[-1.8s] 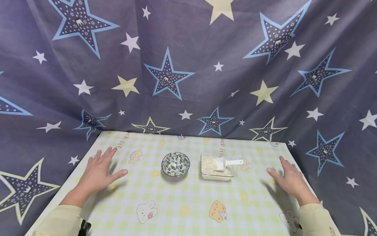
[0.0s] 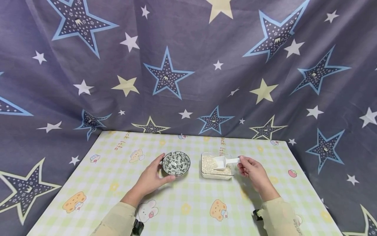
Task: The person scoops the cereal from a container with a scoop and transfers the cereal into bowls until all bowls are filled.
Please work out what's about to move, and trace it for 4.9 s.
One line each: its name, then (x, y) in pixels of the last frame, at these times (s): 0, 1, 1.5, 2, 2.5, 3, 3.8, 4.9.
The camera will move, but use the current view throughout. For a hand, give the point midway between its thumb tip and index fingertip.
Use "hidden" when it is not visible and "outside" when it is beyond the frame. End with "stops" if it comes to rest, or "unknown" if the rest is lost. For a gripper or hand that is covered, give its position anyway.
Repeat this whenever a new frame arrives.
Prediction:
left hand: (165, 164) (165, 163) (196, 183) stops

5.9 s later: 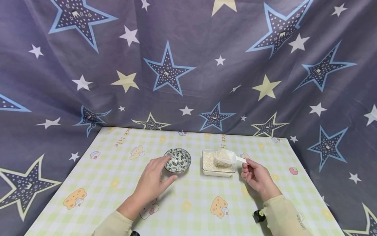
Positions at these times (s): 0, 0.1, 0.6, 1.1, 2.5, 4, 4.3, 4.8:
white plastic scoop: (229, 157) (229, 156) (227, 153) (219, 149) (193, 153) (211, 149) (236, 153) (231, 157)
left hand: (169, 166) (167, 165) (163, 163) (161, 163) unknown
right hand: (240, 158) (240, 157) (239, 154) (231, 151) (203, 149) (221, 145) (241, 148) (232, 152)

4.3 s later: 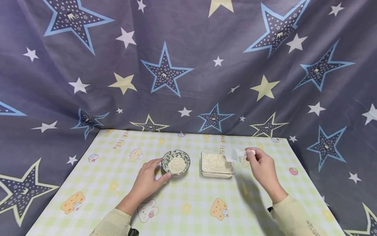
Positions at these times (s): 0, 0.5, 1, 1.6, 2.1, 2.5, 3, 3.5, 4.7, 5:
white plastic scoop: (235, 154) (230, 158) (226, 161) (224, 162) (221, 162) (224, 161) (225, 158) (221, 152) (197, 153) (228, 151)
right hand: (240, 149) (231, 153) (234, 156) (231, 160) (228, 160) (235, 161) (238, 160) (234, 155) (206, 149) (231, 148)

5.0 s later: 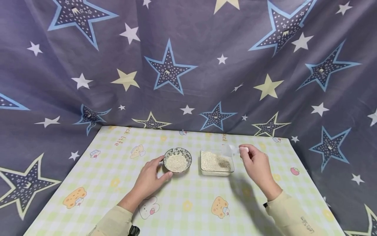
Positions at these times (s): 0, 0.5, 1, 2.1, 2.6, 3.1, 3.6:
white plastic scoop: (230, 150) (227, 161) (224, 162) (229, 154) (215, 148) (187, 156) (225, 147)
left hand: (163, 163) (163, 163) (164, 163) (164, 163) (164, 163) (164, 163) (174, 160)
right hand: (234, 147) (228, 155) (231, 160) (241, 159) (228, 150) (192, 158) (235, 149)

